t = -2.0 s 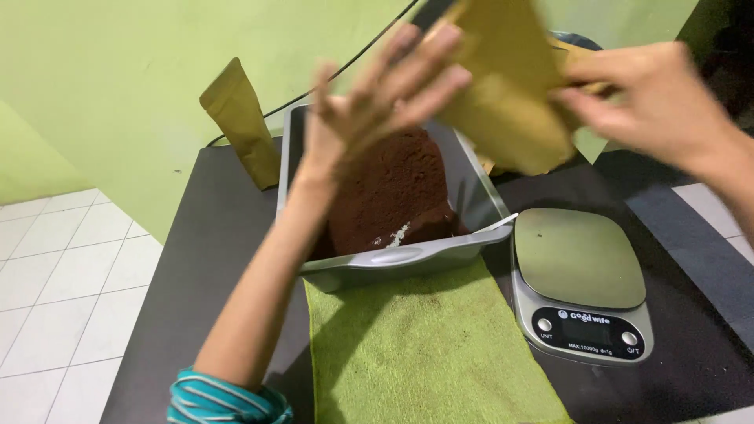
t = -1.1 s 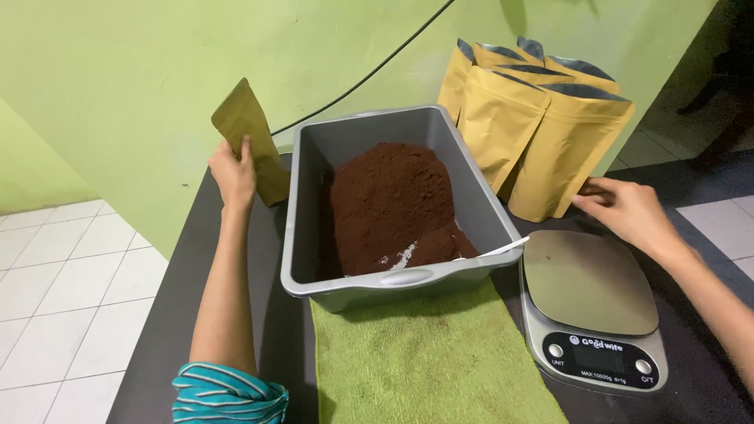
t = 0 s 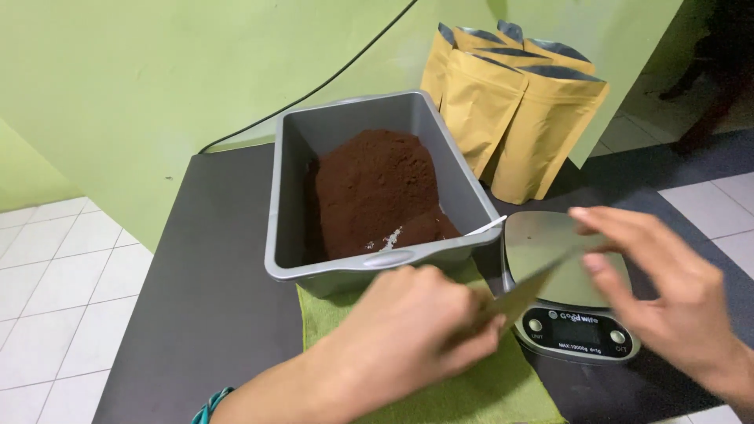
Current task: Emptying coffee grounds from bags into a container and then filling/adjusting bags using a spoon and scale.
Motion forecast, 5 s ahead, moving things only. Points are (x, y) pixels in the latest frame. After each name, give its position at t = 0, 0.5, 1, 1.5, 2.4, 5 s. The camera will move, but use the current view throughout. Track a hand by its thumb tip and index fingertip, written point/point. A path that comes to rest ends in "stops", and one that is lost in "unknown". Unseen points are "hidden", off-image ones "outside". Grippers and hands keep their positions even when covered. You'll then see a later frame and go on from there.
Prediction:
yellow stand-up pouch: (518, 300) (458, 326) (494, 327) (492, 328) (357, 145) (322, 77)
left hand: (497, 323)/(467, 329) (488, 296)/(481, 303) (498, 326)/(454, 344) (461, 278)/(450, 295) (346, 105)/(373, 135) (353, 108)/(309, 101)
right hand: (588, 259)/(577, 215) (498, 315)/(504, 263) (550, 340)/(523, 320) outside/(517, 351) (431, 136)/(405, 52) unknown

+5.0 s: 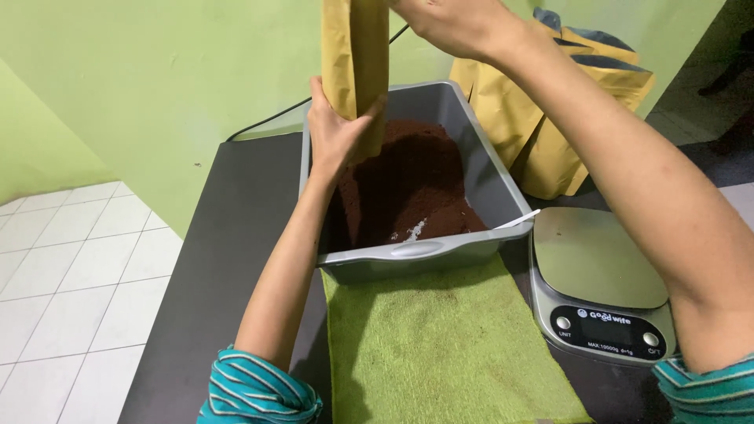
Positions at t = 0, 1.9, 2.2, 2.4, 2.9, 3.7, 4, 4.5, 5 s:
yellow stand-up pouch: (580, 139) (580, 139) (580, 139) (580, 139) (580, 139) (580, 139) (580, 139) (580, 139) (677, 71)
yellow stand-up pouch: (356, 65) hidden hidden hidden (399, 92) (724, 95) (645, 115) (640, 104) (640, 104)
left hand: (383, 97)/(339, 89) (357, 89)/(348, 77) (362, 90)/(351, 78) (376, 95)/(353, 74) (395, 109)/(367, 67) (375, 98)/(376, 60) (375, 104)/(376, 64) (338, 66)/(315, 18) (401, 96)/outside

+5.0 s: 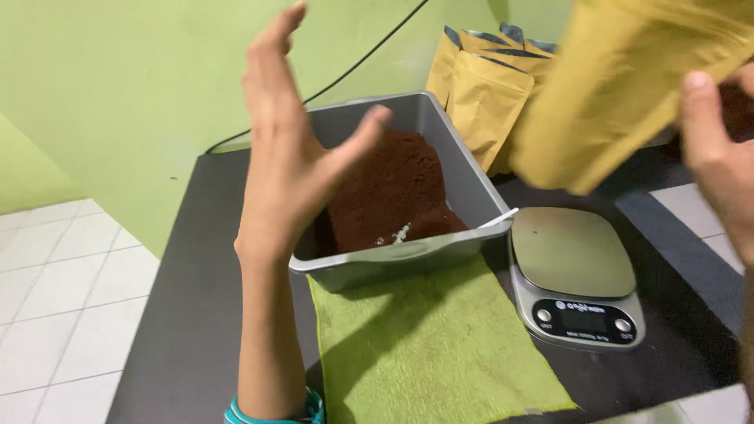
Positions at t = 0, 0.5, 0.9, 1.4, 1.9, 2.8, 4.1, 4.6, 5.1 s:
yellow stand-up pouch: (624, 82) (311, 100) (153, 102) (149, 115) (174, 123) (177, 120) (187, 120) (193, 125) (197, 126)
white plastic spoon: (497, 220) (497, 220) (481, 226) (409, 141) (393, 148) (403, 174) (366, 188) (434, 185) (389, 142)
left hand: (387, 106)/(304, 14) (349, 113)/(218, 17) (212, 93)/(15, 37) (204, 118)/(22, 62) (223, 126)/(63, 64) (230, 125)/(66, 52) (239, 125)/(74, 47) (243, 128)/(82, 47) (249, 126)/(89, 49)
right hand: (679, 80)/(677, 91) (421, 153)/(417, 134) (478, 227)/(483, 229) (433, 140)/(442, 144) (404, 148)/(405, 151) (415, 171)/(417, 171) (382, 180)/(360, 181) (448, 170)/(435, 170) (408, 126)/(394, 126)

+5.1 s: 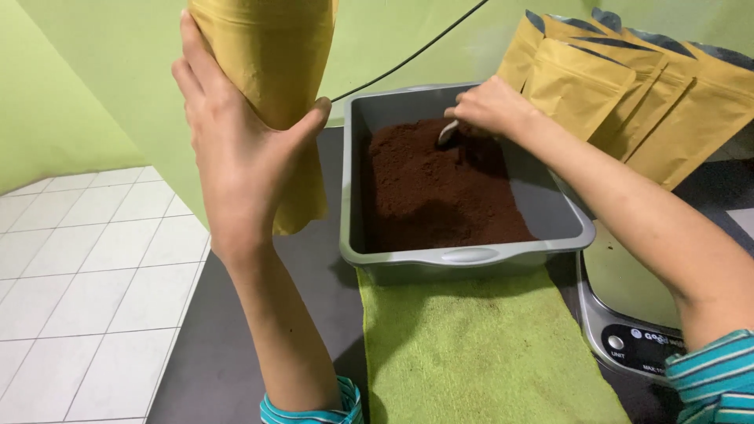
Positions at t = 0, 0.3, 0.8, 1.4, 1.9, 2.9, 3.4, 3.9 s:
yellow stand-up pouch: (273, 100) (274, 98) (260, 101) (254, 96) (254, 101) (258, 86) (237, 93) (241, 99)
white plastic spoon: (449, 131) (479, 138) (482, 210) (441, 150) (481, 121) (459, 183) (439, 197) (400, 169)
left hand: (325, 104)/(182, 13) (326, 102)/(182, 10) (312, 100)/(189, 24) (307, 98)/(157, 11) (307, 102)/(155, 13) (302, 101)/(169, 15) (267, 86)/outside (277, 72)/(153, 12)
right hand: (471, 114)/(455, 114) (486, 124)/(490, 132) (503, 193)/(500, 200) (462, 155)/(459, 151) (500, 121)/(505, 118) (506, 158)/(466, 159) (472, 174)/(461, 175) (436, 146)/(428, 148)

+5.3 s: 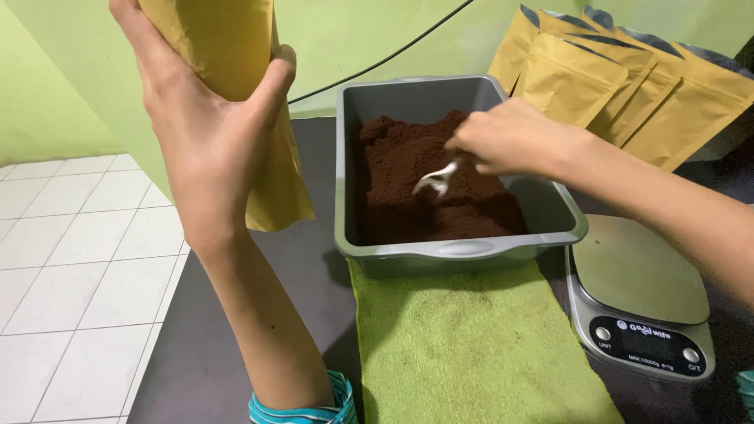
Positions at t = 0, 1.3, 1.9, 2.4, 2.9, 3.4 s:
yellow stand-up pouch: (236, 82) (240, 81) (248, 87) (255, 89) (285, 107) (316, 135)
white plastic spoon: (437, 179) hidden (486, 191) (429, 221) (489, 190) (461, 149)
left hand: (277, 50)/outside (285, 54)/outside (288, 54)/outside (295, 58)/outside (317, 122)/(233, 11) (329, 164)/(316, 95)
right hand: (483, 156)/(472, 160) (415, 181)/(427, 180) (494, 194)/(502, 189) (448, 221)/(451, 229) (526, 175)/(527, 178) (498, 149)/(496, 155)

